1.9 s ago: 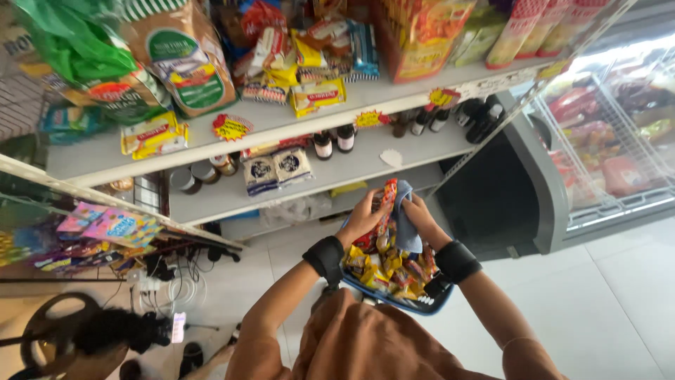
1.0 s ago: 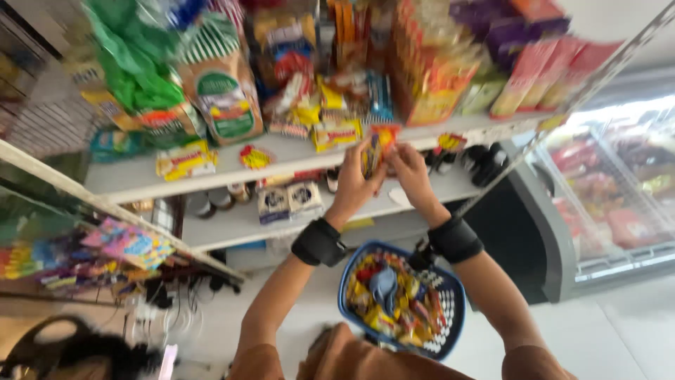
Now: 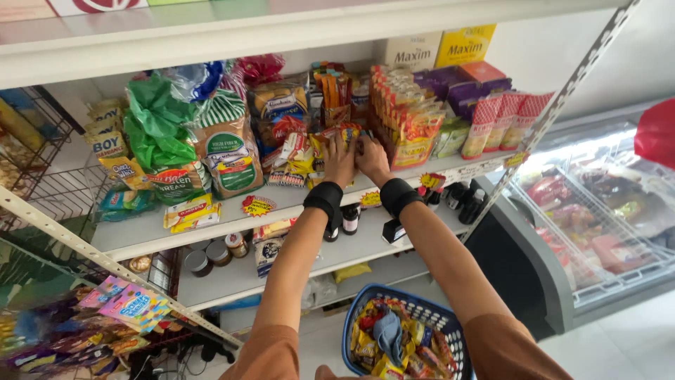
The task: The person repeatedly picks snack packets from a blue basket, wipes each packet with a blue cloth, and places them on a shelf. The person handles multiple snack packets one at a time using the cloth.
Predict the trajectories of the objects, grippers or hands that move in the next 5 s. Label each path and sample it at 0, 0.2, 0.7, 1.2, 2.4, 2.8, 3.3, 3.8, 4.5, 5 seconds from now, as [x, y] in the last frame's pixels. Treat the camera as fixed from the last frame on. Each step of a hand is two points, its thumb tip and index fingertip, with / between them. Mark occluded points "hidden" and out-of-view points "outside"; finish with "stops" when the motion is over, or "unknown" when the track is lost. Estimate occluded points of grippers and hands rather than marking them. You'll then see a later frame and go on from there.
blue cloth: [389, 334] [389, 334] [389, 334] [389, 334] [389, 334] [377, 330] [364, 326] [402, 271] [419, 231] [396, 238]
orange Toasties snack packet: [351, 137] [351, 175] stops
orange Toasties snack packet: hidden hidden hidden hidden [394, 336] [366, 321] [343, 313] [382, 298] [404, 262] [394, 287]
left hand: [356, 162]/[353, 133] [358, 161]/[354, 133] [377, 206]/[374, 185] [394, 342]/[391, 327] [398, 338]/[389, 320] [371, 320]/[357, 300] [352, 317]/[336, 307] [378, 289]/[386, 284] [397, 254]/[406, 239] [380, 249]/[381, 231]
right hand: [357, 151]/[360, 139] [359, 153]/[360, 142] [395, 226]/[394, 215] [410, 335]/[414, 329] [403, 336]/[400, 331] [379, 334]/[372, 311] [366, 321]/[370, 316] [391, 304]/[393, 287] [415, 258]/[411, 237] [400, 266]/[398, 232]

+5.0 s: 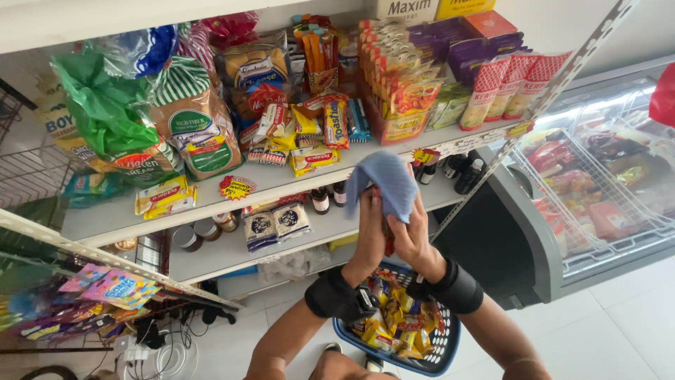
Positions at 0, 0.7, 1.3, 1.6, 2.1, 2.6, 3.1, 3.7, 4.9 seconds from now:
blue cloth: [386, 183] [382, 191] [395, 194] [404, 194] [398, 190] [401, 155] [367, 151] [367, 156] [371, 173]
orange Toasties snack packet: [387, 234] [374, 223] [379, 219] [379, 210] [374, 183] [375, 160] [343, 153] [346, 145] hidden
left hand: [373, 198]/[376, 181] [355, 190]/[371, 179] [359, 184]/[363, 178] [380, 194]/[376, 178] [378, 190]/[375, 169] [377, 165]/[385, 156] [344, 155]/[352, 139] [343, 160]/[353, 150] [351, 174]/[360, 163]
right hand: [393, 214]/[391, 181] [390, 224]/[391, 195] [399, 223]/[399, 204] [401, 226]/[406, 202] [393, 230]/[389, 200] [395, 192]/[391, 162] [362, 196]/[361, 164] [363, 195]/[359, 168] [367, 222]/[367, 186]

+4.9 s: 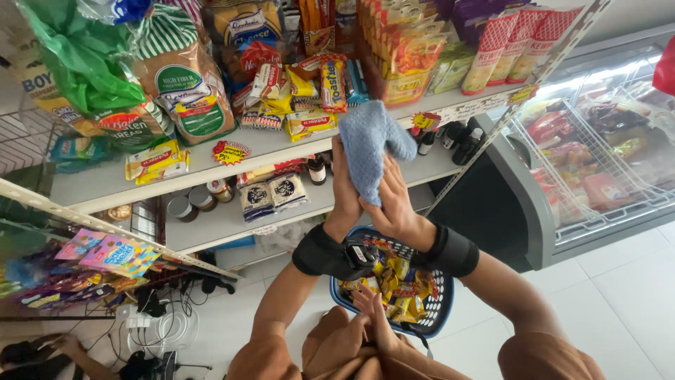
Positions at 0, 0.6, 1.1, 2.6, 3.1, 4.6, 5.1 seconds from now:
blue cloth: [370, 145] [362, 148] [394, 168] [403, 270] stops
orange Toasties snack packet: hidden hidden [374, 187] [379, 267] [367, 165] [331, 49] [339, 54]
left hand: [348, 148]/[358, 137] [339, 156]/[350, 146] [353, 168]/[373, 162] [382, 264]/[376, 263] [365, 171]/[359, 154] [332, 64]/[321, 48] [338, 52]/[326, 39]
right hand: [365, 198]/[365, 161] [365, 189]/[363, 153] [402, 193]/[403, 169] [387, 271]/[381, 259] [375, 173]/[372, 150] [341, 52]/[343, 46] [348, 63]/[347, 51]

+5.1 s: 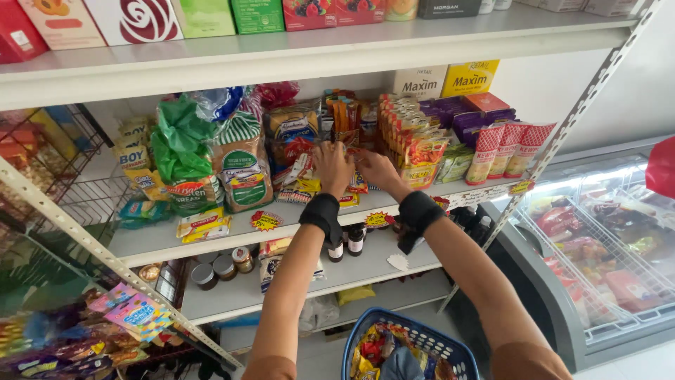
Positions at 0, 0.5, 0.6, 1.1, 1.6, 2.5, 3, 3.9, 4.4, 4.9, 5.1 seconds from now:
blue cloth: [401, 365] [401, 365] [401, 365] [401, 365] [449, 294] [432, 297] [437, 268] [436, 217] [441, 208] [429, 219] [419, 230]
orange Toasties snack packet: [349, 156] [351, 173] stops
orange Toasties snack packet: hidden hidden hidden hidden hidden hidden hidden [397, 302] [404, 288] [403, 287] [400, 267]
left hand: [349, 155]/[339, 145] [408, 271]/[411, 266] [416, 299]/[418, 296] [395, 373]/[395, 369] [399, 372]/[385, 351] [389, 377]/[388, 370] [384, 342]/[386, 324] [396, 309]/[391, 304] [412, 306]/[398, 283] [399, 297]/[402, 278] [389, 285]/[395, 267]
right hand: [356, 164]/[356, 155] [406, 292]/[400, 289] [411, 318]/[408, 316] outside [426, 362]/[431, 349] [403, 379]/[406, 363] [409, 350]/[410, 347] [414, 325]/[410, 309] [418, 299]/[414, 280] [419, 287]/[418, 263] [412, 289]/[413, 263]

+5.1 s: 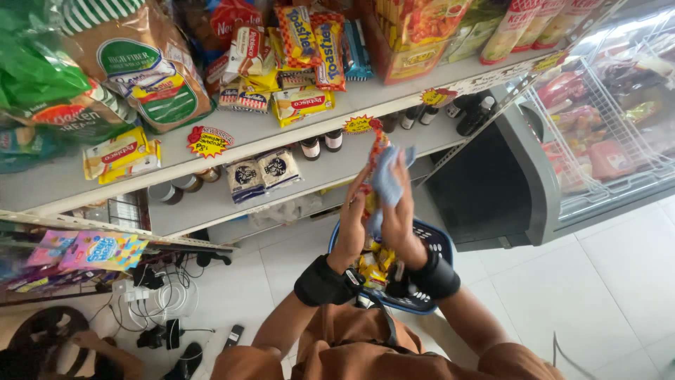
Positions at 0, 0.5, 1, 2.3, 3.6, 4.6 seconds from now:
blue cloth: [389, 179] [370, 187] [397, 161] [366, 199] [400, 205] [396, 230]
orange Toasties snack packet: [373, 169] [362, 155] [368, 200] [345, 200] [381, 194] [376, 213]
left hand: [359, 192]/[369, 167] [349, 198]/[350, 173] [375, 206]/[365, 185] [332, 200]/[345, 176] [358, 194]/[371, 182] [363, 201]/[369, 196]
right hand: [387, 193]/[390, 163] [366, 207]/[368, 178] [399, 183]/[399, 165] [368, 231]/[364, 189] [389, 212]/[389, 184] [383, 206]/[378, 209]

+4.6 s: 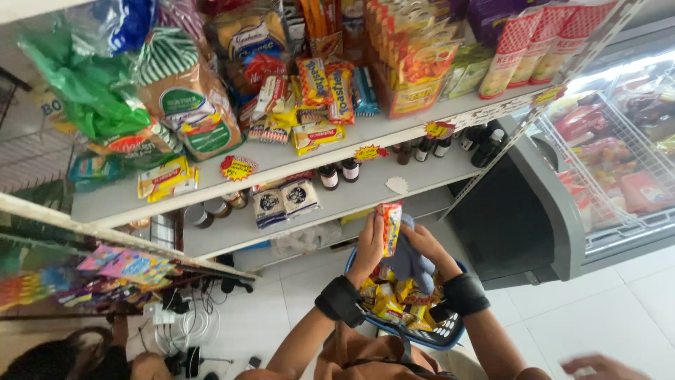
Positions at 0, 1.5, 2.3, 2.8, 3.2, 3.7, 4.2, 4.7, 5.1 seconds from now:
blue cloth: [415, 251] [405, 257] [405, 257] [405, 257] [405, 257] [405, 257] [414, 268] [411, 255] [417, 249]
orange Toasties snack packet: [390, 228] [286, 18] [292, 39] [280, 43] stops
small red snack packet: hidden hidden hidden hidden hidden hidden hidden [382, 245] [396, 241]
left hand: [379, 217]/[385, 214] [298, 45]/[287, 31] [305, 57]/[289, 29] [348, 125]/[339, 110] [404, 251]/[404, 248] [403, 273]/[383, 252] [411, 268]/[406, 259] [387, 244]/[381, 241] [395, 241]/[390, 243]
right hand: [401, 226]/[396, 230] [317, 43]/[317, 29] [312, 38]/[310, 32] [375, 119]/[369, 112] [419, 220]/[416, 220] [424, 266]/[427, 245] [424, 273]/[425, 266] [413, 254]/[411, 250] [415, 257]/[412, 248]

